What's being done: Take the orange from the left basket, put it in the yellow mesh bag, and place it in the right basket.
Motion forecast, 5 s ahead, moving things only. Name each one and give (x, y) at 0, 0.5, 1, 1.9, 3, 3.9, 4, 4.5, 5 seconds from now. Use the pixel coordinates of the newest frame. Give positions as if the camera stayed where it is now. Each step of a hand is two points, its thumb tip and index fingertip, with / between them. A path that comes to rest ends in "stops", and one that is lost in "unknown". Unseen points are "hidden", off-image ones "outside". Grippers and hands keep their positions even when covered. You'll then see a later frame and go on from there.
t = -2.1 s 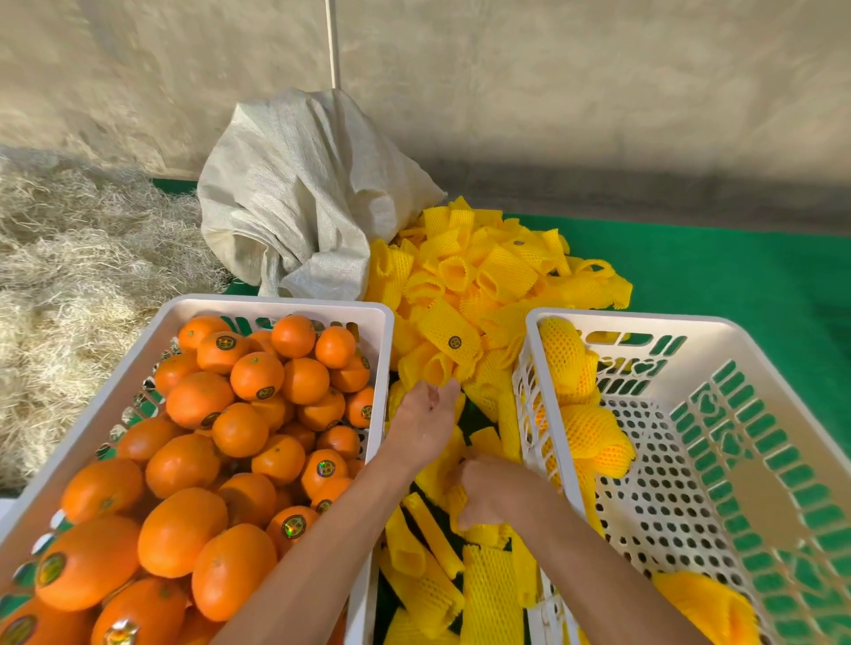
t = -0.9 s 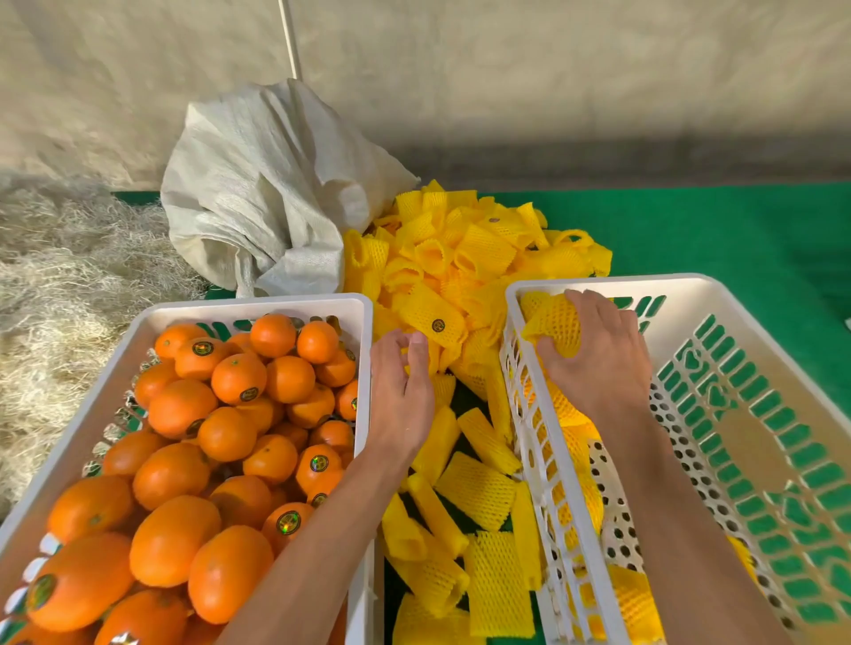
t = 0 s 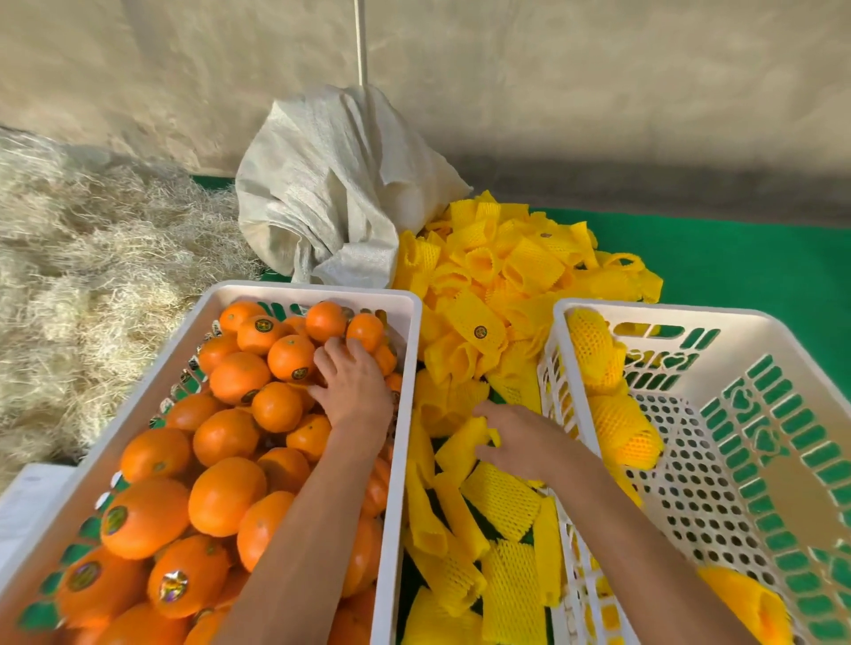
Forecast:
orange: (336, 359) (334, 356) (331, 319) (486, 350) (505, 358) (477, 362) (473, 362) (497, 357) hidden
yellow foam mesh sleeve: (460, 516) (466, 518) (481, 377) (504, 395) (543, 357) (490, 351) (484, 352) (495, 355) (667, 374)
left hand: (373, 382)/(349, 342) (365, 392)/(348, 366) (396, 330)/(354, 307) (466, 327)/(510, 357) (504, 337)/(502, 360) (490, 367)/(471, 389) (477, 373)/(467, 380) (482, 363)/(499, 349) (387, 347)/(374, 312)
right hand: (476, 446)/(474, 407) (458, 489)/(473, 505) (488, 358)/(503, 324) (505, 373)/(502, 368) (535, 345)/(536, 331) (494, 368)/(497, 367) (486, 374)/(489, 372) (503, 387)/(506, 318) (562, 353)/(586, 321)

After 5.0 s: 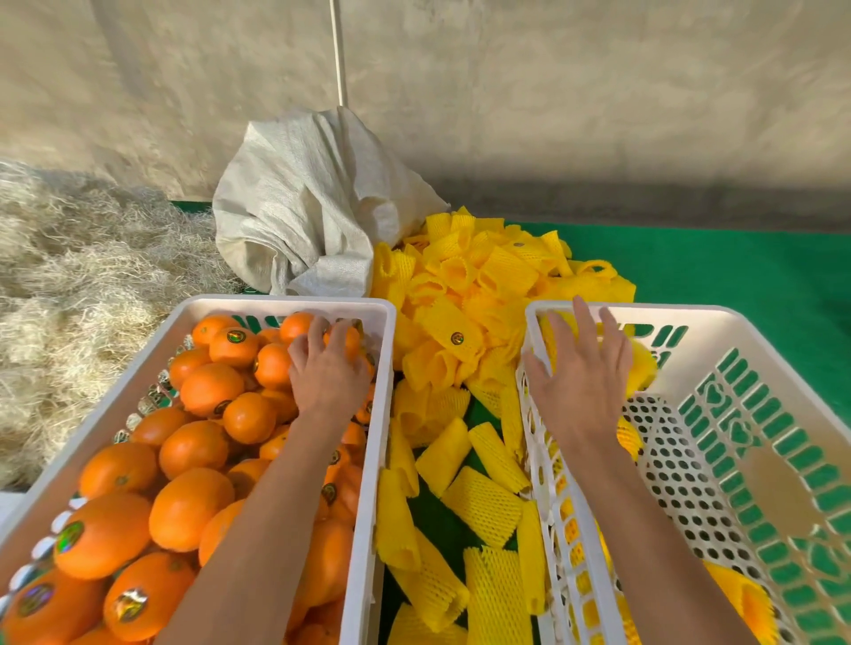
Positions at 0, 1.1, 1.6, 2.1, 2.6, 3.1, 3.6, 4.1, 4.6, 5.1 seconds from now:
orange: (274, 364) (404, 321) (447, 359) (422, 331) (459, 355) (443, 345) (430, 343) (554, 311) hidden hidden
yellow foam mesh sleeve: (499, 457) (493, 460) (467, 408) (479, 364) (480, 354) (481, 342) (435, 343) (552, 311) hidden hidden
left hand: (362, 354)/(348, 319) (429, 339)/(393, 299) (474, 362)/(432, 333) (450, 345)/(416, 309) (460, 344)/(472, 357) (468, 352)/(450, 350) (436, 351)/(427, 344) (419, 331)/(430, 312) (365, 374)/(355, 319) (375, 327)/(329, 314)
right hand: (532, 351)/(554, 319) (504, 459)/(481, 411) (468, 382)/(484, 376) (477, 368)/(483, 360) (437, 389)/(460, 341) (477, 351)/(474, 329) (465, 346)/(476, 353) (548, 302)/(583, 297) (514, 358)/(518, 342) (468, 450)/(444, 428)

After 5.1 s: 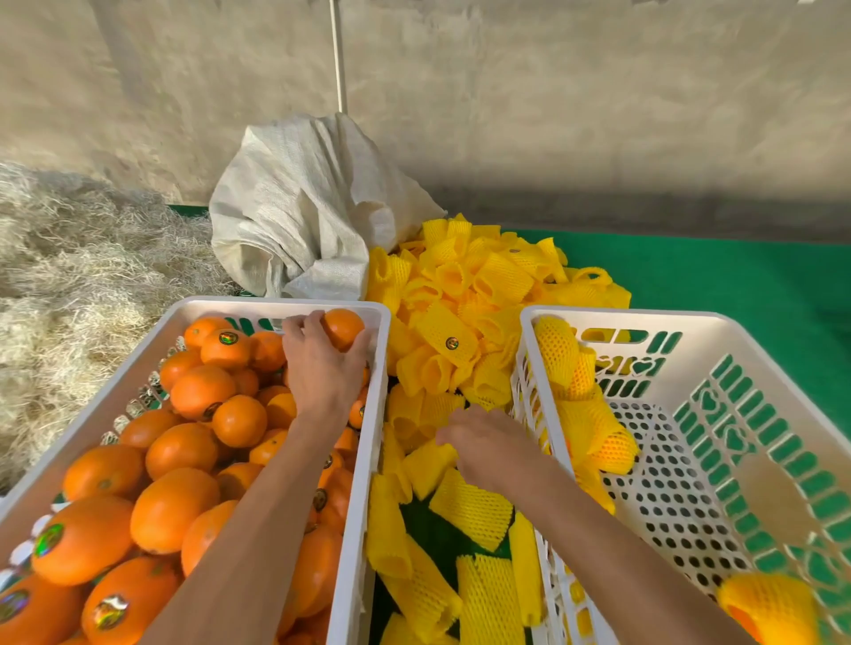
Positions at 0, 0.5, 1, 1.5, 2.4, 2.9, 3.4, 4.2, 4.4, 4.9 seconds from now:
orange: (340, 330) (428, 314) (443, 349) (443, 348) (458, 354) (451, 359) (431, 363) (505, 322) (554, 331) hidden
yellow foam mesh sleeve: (429, 465) (421, 432) (493, 336) (473, 344) (490, 375) (473, 382) (442, 355) (505, 319) (551, 330) (619, 401)
left hand: (369, 330)/(322, 316) (419, 301)/(435, 313) (434, 323)/(463, 336) (421, 322)/(461, 337) (432, 318)/(484, 353) (432, 324)/(456, 344) (441, 329)/(429, 360) (409, 313)/(424, 315) (333, 337)/(334, 325) (282, 413)/(279, 390)
right hand: (462, 455)/(438, 433) (428, 432)/(430, 418) (488, 345)/(504, 340) (469, 347)/(470, 336) (486, 375)/(501, 378) (482, 362)/(481, 372) (457, 364)/(458, 349) (505, 349)/(527, 300) (548, 350)/(578, 312) (446, 423)/(442, 399)

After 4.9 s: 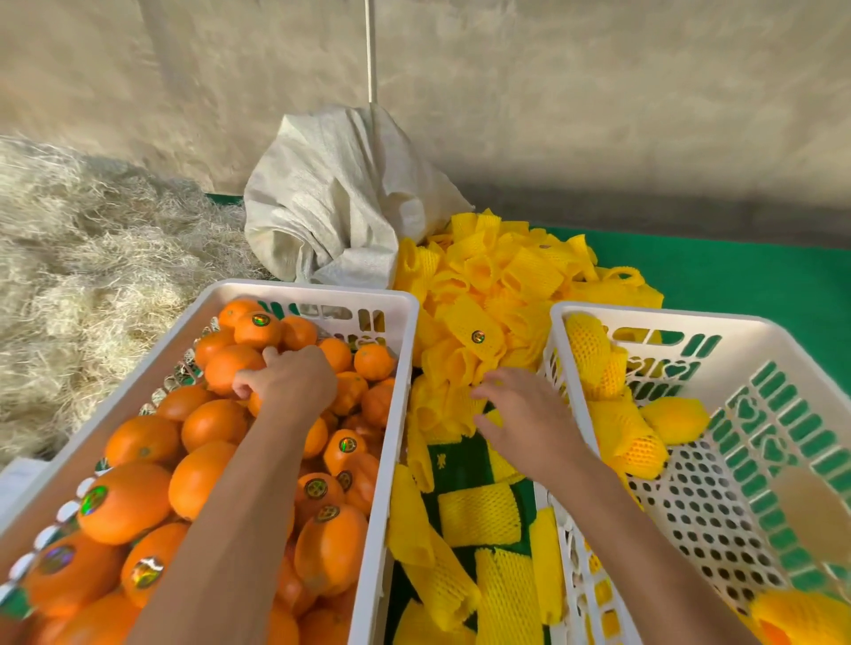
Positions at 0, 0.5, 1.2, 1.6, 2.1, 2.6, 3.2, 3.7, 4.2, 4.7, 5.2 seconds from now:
orange: (259, 402) (459, 333) (494, 333) (482, 338) (457, 351) (504, 329) (590, 335) hidden hidden hidden hidden
yellow foam mesh sleeve: (408, 519) (404, 528) (509, 373) (514, 342) (472, 343) (507, 333) (589, 333) (699, 426) stops
orange: hidden hidden hidden hidden hidden hidden hidden hidden (440, 309) (454, 329) (444, 323)
yellow foam mesh sleeve: (503, 459) (503, 459) (503, 459) (503, 459) (503, 459) (503, 459) (503, 459) (503, 459) (501, 426) (490, 379) (426, 475)
left hand: (310, 395)/(307, 374) (456, 309)/(468, 302) (482, 313)/(505, 335) (505, 344)/(490, 347) (470, 368)/(444, 354) (490, 356)/(494, 323) (393, 371)/(395, 363) (380, 388)/(364, 371) (469, 319)/(423, 283) (478, 326)/(432, 296) (451, 315)/(434, 302)
right hand: (473, 415)/(468, 391) (406, 559)/(416, 497) (502, 356)/(520, 356) (515, 335)/(504, 333) (475, 363)/(482, 365) (505, 328)/(533, 291) (583, 339)/(621, 308) (498, 383)/(491, 364) (505, 491)/(498, 444) (491, 375)/(497, 358) (482, 368)/(475, 384)

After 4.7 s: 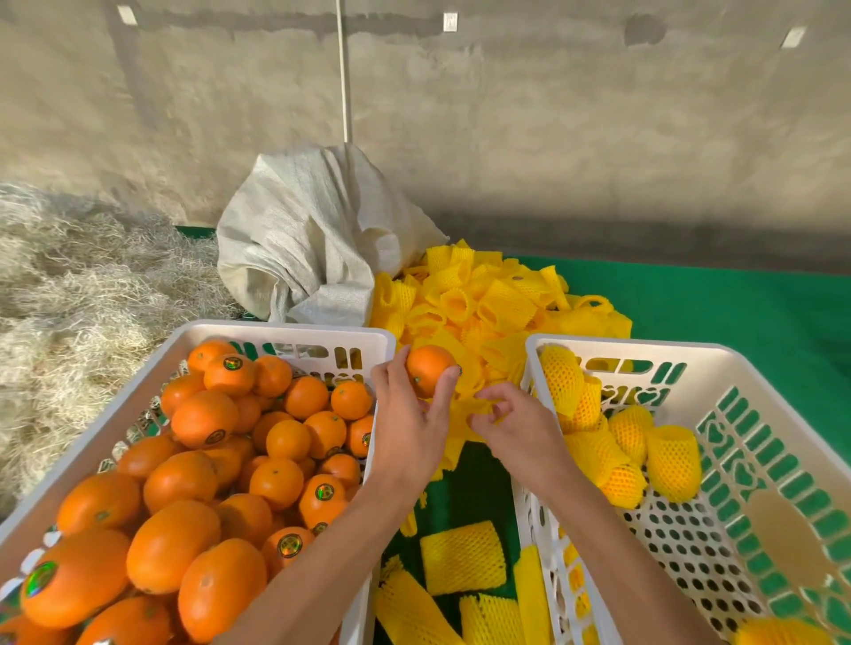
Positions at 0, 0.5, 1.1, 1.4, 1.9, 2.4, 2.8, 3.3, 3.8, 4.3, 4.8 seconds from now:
orange: (431, 370) (421, 363) (417, 362) (424, 360) (427, 363) (420, 362) (413, 358) (470, 381) (447, 387) (437, 394) (458, 390)
yellow foam mesh sleeve: (468, 418) (406, 522) hidden hidden hidden hidden hidden hidden hidden hidden hidden
yellow foam mesh sleeve: hidden hidden hidden hidden hidden hidden (463, 352) (481, 410) (469, 373) (448, 393) (458, 394)
left hand: (455, 367)/(408, 337) (427, 357)/(410, 342) (427, 355)/(404, 338) (432, 359)/(407, 334) (436, 356)/(407, 336) (426, 353)/(403, 340) (425, 354)/(397, 339) (464, 367)/(472, 371) (474, 389)/(438, 373) (455, 401)/(429, 375) (466, 402)/(455, 366)
right hand: (469, 413)/(474, 395) (460, 407)/(454, 423) (445, 440)/(448, 447) (571, 311)/(590, 290) (496, 390)/(494, 356) (433, 425)/(434, 399) (464, 357)/(476, 339) (462, 405)/(475, 369) (481, 384)/(475, 363) (464, 400)/(462, 383) (475, 418)/(485, 358)

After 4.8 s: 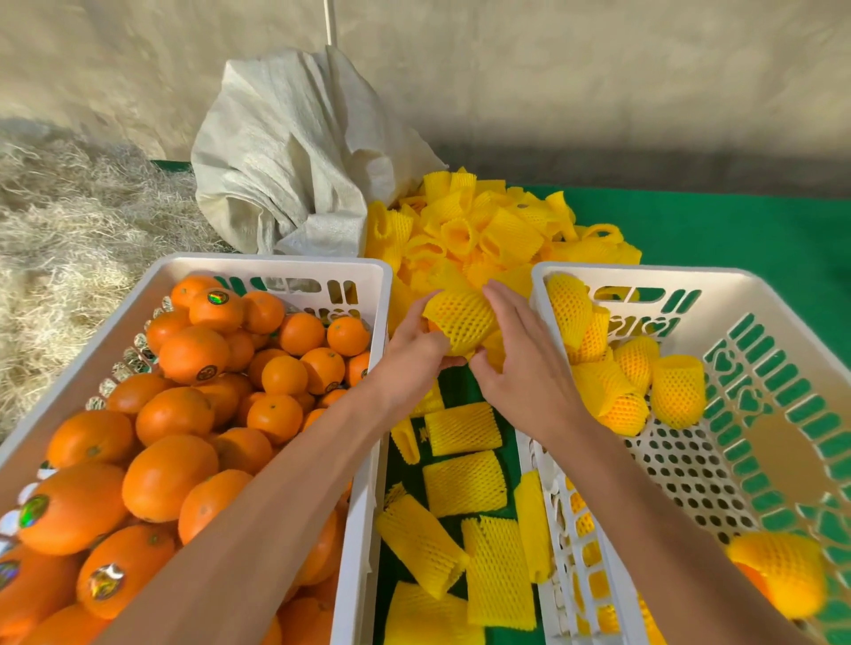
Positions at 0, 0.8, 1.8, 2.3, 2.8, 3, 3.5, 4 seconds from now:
yellow foam mesh sleeve: (460, 318) (480, 327) (649, 363) (693, 490) stops
orange: hidden hidden hidden hidden hidden hidden (464, 294) (449, 324)
yellow foam mesh sleeve: (464, 483) (464, 483) (464, 483) (464, 483) (452, 492) (446, 473) (495, 327) (496, 327)
left hand: (469, 331)/(456, 295) (474, 313)/(464, 307) (380, 284)/(381, 274) unknown
right hand: (478, 348)/(489, 284) (480, 320)/(493, 282) (546, 310)/(584, 263) (499, 456)/(489, 437) (476, 491)/(479, 488) (464, 440)/(465, 434) (516, 287)/(501, 307) (494, 326)/(482, 301)

